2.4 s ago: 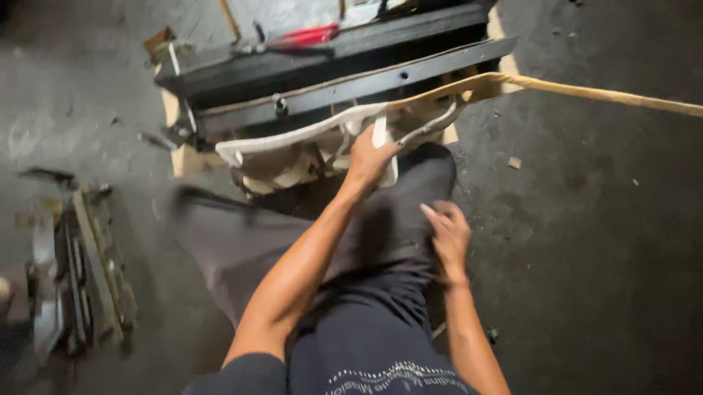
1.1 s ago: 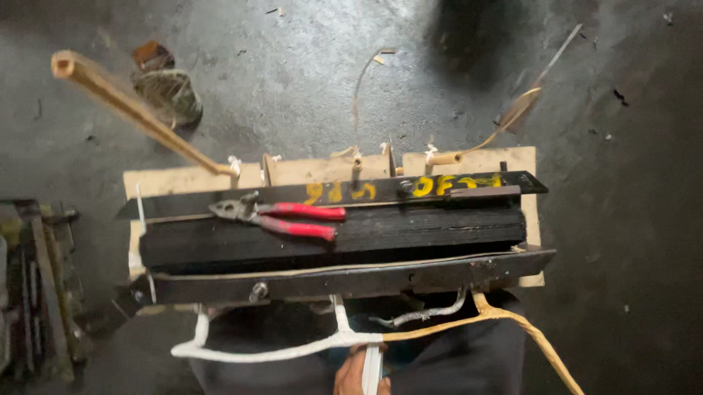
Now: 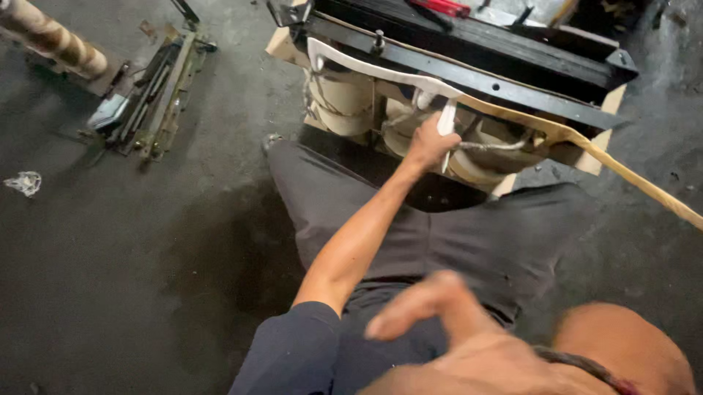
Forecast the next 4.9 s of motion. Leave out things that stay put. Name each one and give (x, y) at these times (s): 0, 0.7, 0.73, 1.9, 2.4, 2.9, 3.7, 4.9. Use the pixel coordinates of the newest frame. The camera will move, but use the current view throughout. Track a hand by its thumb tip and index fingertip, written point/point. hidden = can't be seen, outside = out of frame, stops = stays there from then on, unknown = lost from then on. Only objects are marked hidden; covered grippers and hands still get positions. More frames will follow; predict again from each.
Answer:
roll of white cloth tape: (446, 137) (421, 158) (419, 153) hidden (479, 127) (463, 157) (472, 123) (490, 139)
left hand: (454, 141)/(449, 126) (429, 157)/(426, 133) (428, 156)/(424, 132) (577, 78)/(567, 68) (487, 125)/(486, 116) (472, 152)/(468, 109) (485, 116)/(473, 88) (501, 121)/(497, 115)
right hand: outside/(384, 391) (435, 138)/(426, 135) (435, 139)/(424, 138) (502, 128)/(507, 109) (488, 148)/(454, 137) (463, 171)/(436, 160) (429, 179)/(428, 155) (494, 147)/(473, 136)

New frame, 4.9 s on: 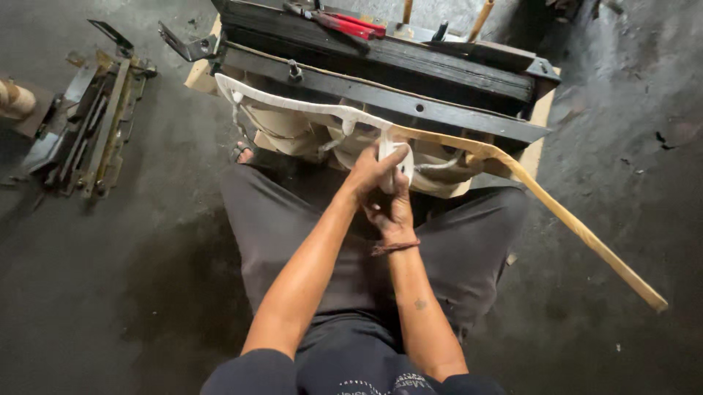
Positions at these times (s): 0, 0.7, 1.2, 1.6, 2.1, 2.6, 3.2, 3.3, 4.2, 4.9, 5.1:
roll of white cloth tape: (398, 167) (378, 176) (449, 129) (405, 177) (391, 178) (442, 102) (419, 170) (405, 194) (420, 117) (419, 187) (402, 208)
left hand: (402, 150)/(402, 144) (390, 176)/(377, 151) (463, 140)/(446, 120) (405, 154)/(392, 146) (405, 173)/(398, 160) (442, 107)/(445, 85) (432, 141)/(426, 138) (412, 166)/(392, 149) (419, 131)/(417, 100) (442, 139)/(437, 135) (421, 181)/(409, 166)
right hand: (402, 175)/(386, 163) (371, 186)/(362, 172) (422, 160)/(445, 144) (401, 182)/(395, 172) (407, 199)/(369, 183) (435, 171)/(435, 168) (420, 181)/(413, 169) (407, 195)/(396, 189) (394, 183)/(390, 191) (422, 187)/(421, 175) (414, 210)/(395, 203)

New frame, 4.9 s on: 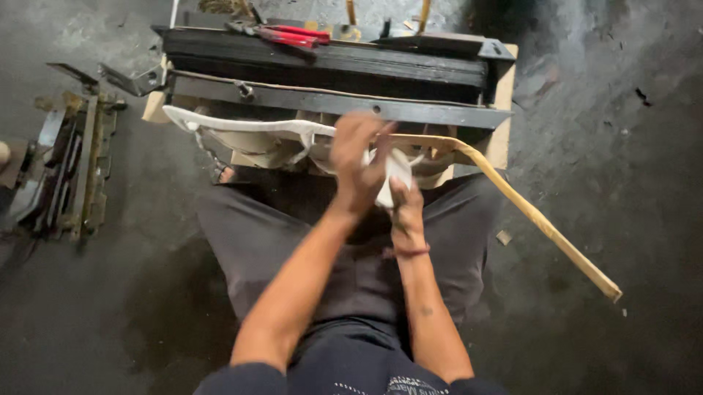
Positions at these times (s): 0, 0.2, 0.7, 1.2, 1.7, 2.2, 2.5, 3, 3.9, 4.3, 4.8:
roll of white cloth tape: (392, 178) (376, 203) (363, 188) (415, 117) (405, 173) (381, 186) (379, 180) (428, 113) (389, 194) (402, 189) (432, 192)
left hand: (392, 130)/(386, 128) (387, 174)/(374, 160) (382, 195)/(363, 170) (425, 126)/(417, 99) (407, 132)/(402, 128) (391, 173)/(389, 162) (391, 192)/(374, 160) (442, 108)/(433, 92) (399, 171)/(398, 171) (412, 173)/(411, 166) (426, 161)/(410, 169)
right hand: (394, 178)/(393, 165) (390, 202)/(372, 199) (390, 214)/(365, 192) (409, 160)/(401, 155) (402, 180)/(405, 164) (401, 193)/(373, 187) (391, 198)/(365, 185) (412, 159)/(408, 150) (399, 199)/(381, 189) (415, 195)/(385, 190) (418, 195)/(433, 177)

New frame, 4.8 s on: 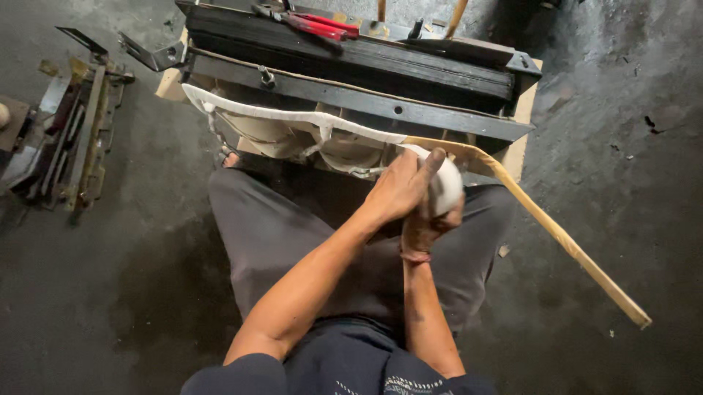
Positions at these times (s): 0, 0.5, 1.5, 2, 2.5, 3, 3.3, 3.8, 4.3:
roll of white cloth tape: (442, 184) (390, 99) (407, 174) (415, 179) (450, 122) (376, 110) (400, 147) (414, 171) (419, 190)
left hand: (440, 152)/(419, 161) (378, 142)/(363, 114) (398, 161)/(389, 157) (412, 142)/(412, 147) (405, 144)/(417, 147) (388, 133)/(381, 106) (406, 164)/(399, 146) (405, 172)/(389, 162) (424, 144)/(422, 151)
right hand: (427, 186)/(443, 170) (389, 102)/(407, 79) (399, 176)/(412, 167) (402, 178)/(419, 171) (439, 112)/(466, 105) (371, 126)/(367, 84) (432, 140)/(449, 147) (412, 172)/(425, 163) (407, 191)/(423, 184)

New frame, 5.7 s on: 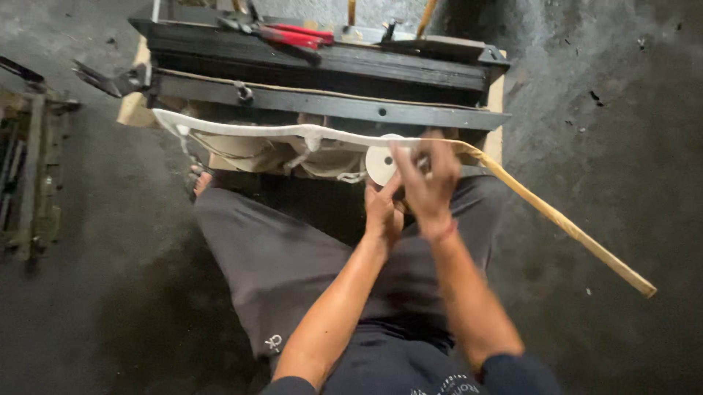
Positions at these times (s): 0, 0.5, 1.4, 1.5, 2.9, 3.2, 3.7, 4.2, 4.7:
roll of white cloth tape: (390, 161) (405, 191) (414, 223) (412, 223) (409, 95) (360, 113) (389, 160) (420, 181) (443, 165)
left hand: (400, 173)/(389, 155) (400, 206)/(405, 208) (410, 162)/(407, 161) (407, 157)/(405, 155) (362, 139)/(362, 124) (378, 133)/(359, 105) (391, 174)/(406, 170) (414, 153)/(407, 151) (417, 142)/(423, 138)
right hand: (386, 141)/(408, 147) (404, 187)/(413, 181) (397, 221)/(418, 221) (396, 222)/(417, 223) (396, 90)/(421, 75) (360, 120)/(353, 99) (398, 157)/(411, 152) (413, 174)/(431, 171) (437, 155)/(460, 154)

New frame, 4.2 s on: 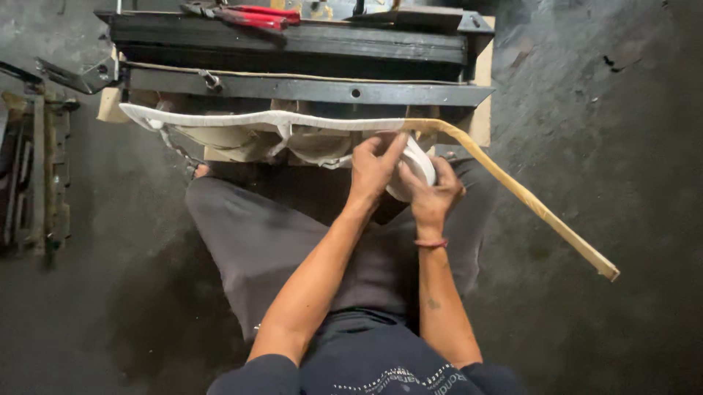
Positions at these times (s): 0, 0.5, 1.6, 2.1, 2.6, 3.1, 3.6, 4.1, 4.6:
roll of white cloth tape: (412, 170) (429, 154) (386, 152) (412, 162) (429, 77) (419, 86) (405, 91) (396, 151) (427, 150)
left hand: (402, 141)/(397, 139) (408, 129)/(415, 122) (400, 164)/(408, 154) (408, 205)/(413, 175) (432, 70)/(433, 52) (437, 126)/(431, 65) (427, 89)/(387, 88) (411, 105)/(396, 101) (412, 179)/(433, 142)
right hand: (403, 163)/(423, 158) (421, 145)/(447, 141) (394, 155)/(421, 146) (421, 151)/(436, 144) (402, 156)/(436, 141) (402, 98)/(426, 88) (379, 134)/(391, 119) (396, 155)/(407, 145) (434, 155)/(440, 155)

